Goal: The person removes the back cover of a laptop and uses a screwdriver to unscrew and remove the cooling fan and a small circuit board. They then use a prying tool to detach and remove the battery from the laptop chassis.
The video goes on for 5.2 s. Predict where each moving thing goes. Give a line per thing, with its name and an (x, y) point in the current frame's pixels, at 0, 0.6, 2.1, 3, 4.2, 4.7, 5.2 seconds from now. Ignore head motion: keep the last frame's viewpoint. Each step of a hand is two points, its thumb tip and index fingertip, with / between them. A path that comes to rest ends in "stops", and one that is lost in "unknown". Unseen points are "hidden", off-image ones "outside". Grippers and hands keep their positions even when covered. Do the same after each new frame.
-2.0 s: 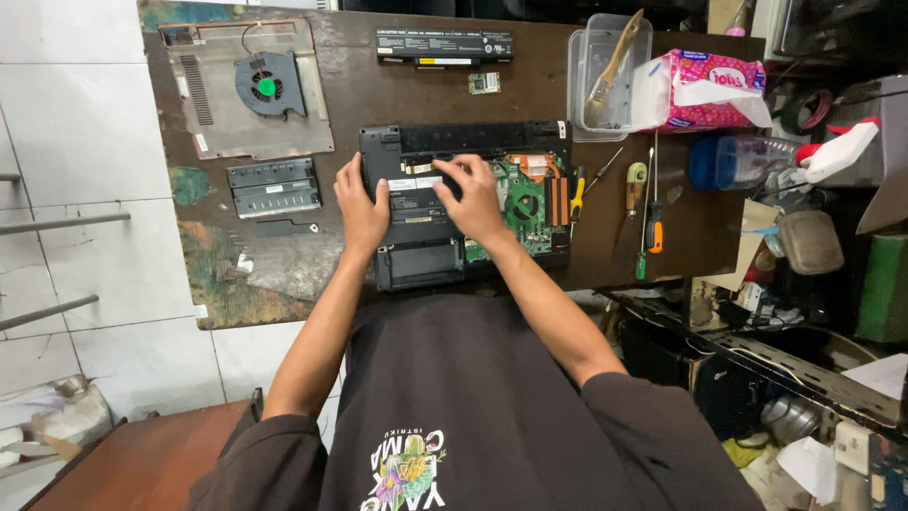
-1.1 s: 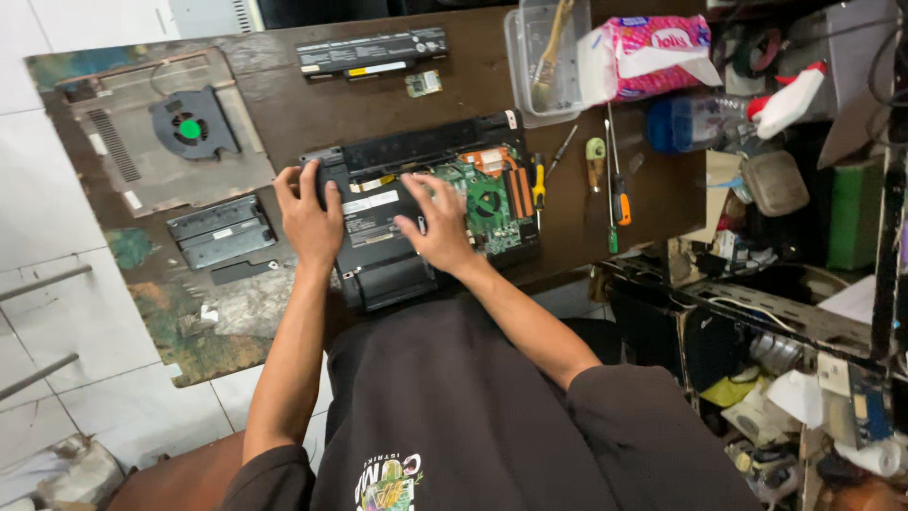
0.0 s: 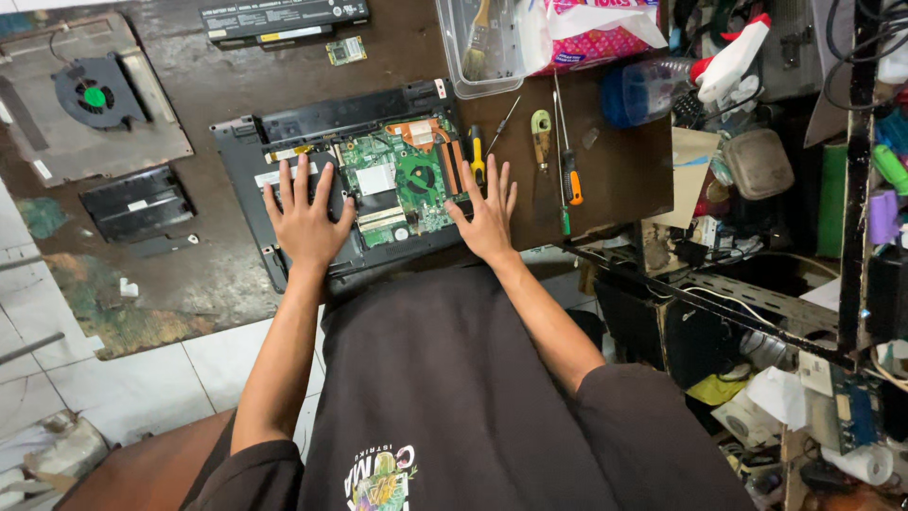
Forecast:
left hand: (348, 199)/(332, 165) (346, 199)/(331, 166) (398, 246)/(390, 243) (384, 246)/(382, 242) (347, 242)/(336, 228) (347, 239)/(336, 231) (341, 259)/(341, 252)
right hand: (445, 203)/(463, 161) (466, 226)/(469, 184) (428, 240)/(426, 224) (428, 241)/(425, 221) (400, 222)/(399, 195) (400, 221)/(404, 192) (402, 222)/(408, 194)

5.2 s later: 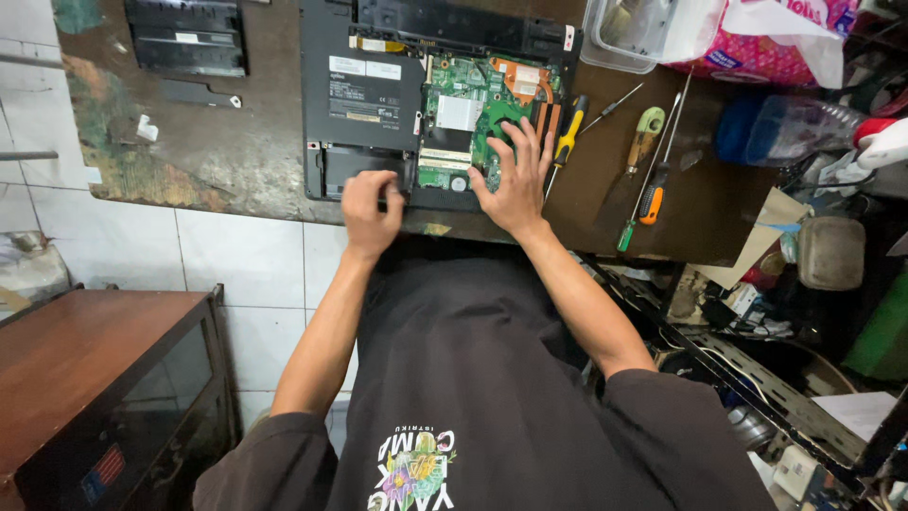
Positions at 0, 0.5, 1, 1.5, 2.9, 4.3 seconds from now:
black laptop with exposed motherboard: (433, 106) (433, 106) (433, 106) (430, 100) (391, 85) (424, 113)
left hand: (391, 183)/(396, 176) (391, 185)/(387, 191) (408, 202)/(417, 213) (409, 175)/(417, 179) outside (460, 52)/(452, 10)
right hand: (469, 168)/(488, 141) (467, 167)/(482, 142) (449, 29)/outside (431, 7)/outside (444, 181)/(420, 179) (455, 191)/(431, 200)

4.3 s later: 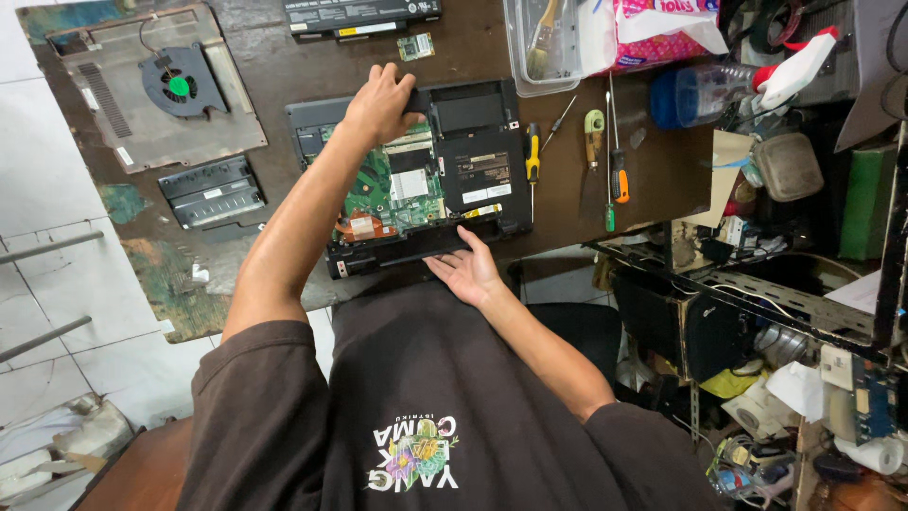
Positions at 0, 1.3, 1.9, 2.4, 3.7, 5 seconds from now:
thin precision screwdriver: (558, 124) (558, 124) (569, 126) (581, 120) (433, 238) (425, 254)
left hand: (423, 120)/(406, 90) (493, 190)/(501, 160) (494, 202)/(495, 175) (411, 194)/(421, 188) (403, 265)/(401, 234) (416, 254)/(414, 220)
right hand: (458, 230)/(438, 243) (507, 207)/(519, 183) (545, 145)/(555, 128) (571, 128)/(567, 115) (435, 230)/(436, 226) (432, 248)/(424, 246)

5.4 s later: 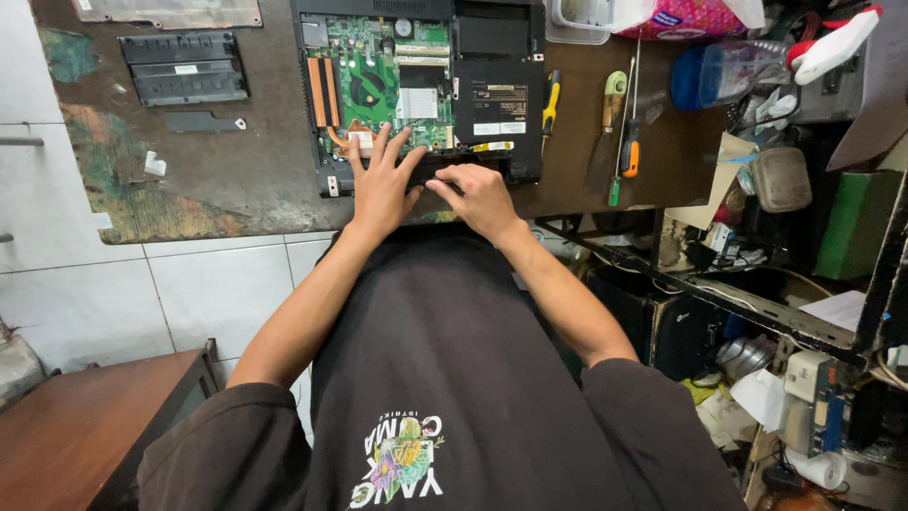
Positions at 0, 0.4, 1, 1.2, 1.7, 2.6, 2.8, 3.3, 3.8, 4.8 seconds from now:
thin precision screwdriver: (431, 180) (423, 182) (435, 172) hidden hidden hidden (440, 169) (449, 161) (450, 162) (468, 194)
left hand: (416, 193)/(421, 151) (415, 192)/(422, 151) (428, 180)/(426, 179) (431, 183)/(429, 173) (435, 187)/(444, 145) (436, 186)/(439, 162) (418, 185)/(418, 179) (416, 188)/(420, 174) (417, 179)/(418, 176) (434, 157)/(437, 153)
right hand: (432, 180)/(437, 176) (428, 187)/(425, 180) (430, 188)/(431, 175) (434, 170)/(442, 175) (447, 182)/(446, 168) (447, 168)/(459, 167) (446, 168)/(450, 166) (457, 158)/(451, 156) (459, 158)/(454, 156) (442, 146)/(438, 154)

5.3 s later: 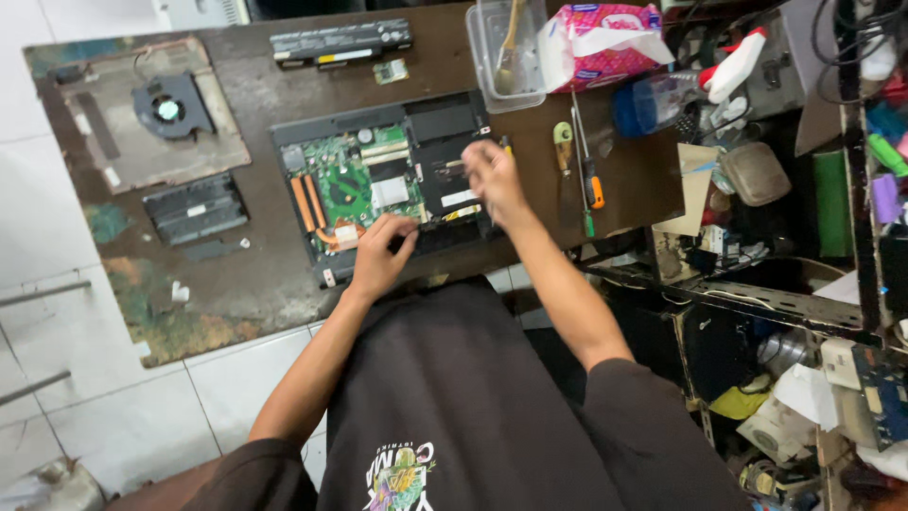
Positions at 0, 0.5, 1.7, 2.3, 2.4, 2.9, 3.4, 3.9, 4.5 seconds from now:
thin precision screwdriver: (465, 163) (546, 94) (454, 247) (442, 246) hidden hidden hidden hidden hidden
left hand: (417, 232)/(418, 224) (405, 236)/(409, 227) (427, 259)/(432, 254) (441, 251)/(442, 240) (443, 250)/(450, 244) (453, 253)/(450, 237) (449, 253)/(441, 240) (448, 254)/(455, 225) (449, 250)/(450, 228)
right hand: (466, 153)/(465, 153) (537, 82)/(531, 81) (458, 238)/(452, 245) (443, 245)/(436, 236) (446, 248)/(439, 239) (451, 238)/(466, 238) (449, 246)/(451, 244) (459, 239)/(459, 238) (451, 238)/(464, 233)

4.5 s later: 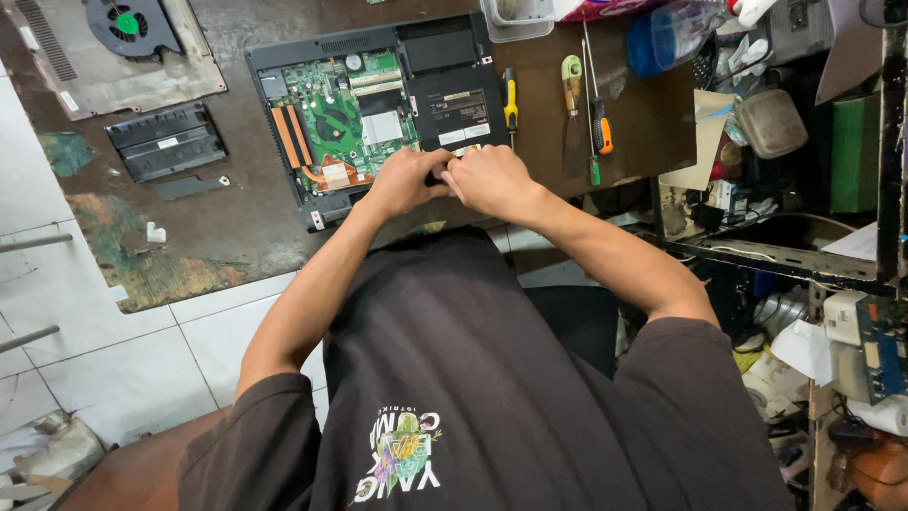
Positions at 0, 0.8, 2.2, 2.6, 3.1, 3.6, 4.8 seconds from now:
thin precision screwdriver: hidden (462, 172) (523, 69) (561, 20) (526, 94) (488, 158) (525, 191)
left hand: (448, 192)/(450, 168) (422, 195)/(428, 181) (486, 65)/(482, 60) (516, 99)/(518, 80) (439, 124)/(448, 117) (365, 184)/(369, 173) (349, 225)/(289, 180)
right hand: (451, 178)/(465, 173) (475, 172)/(475, 165) (496, 56)/(496, 49) (542, 2)/(543, 0) (513, 94)/(508, 80) (479, 161)/(476, 142) (514, 163)/(519, 148)

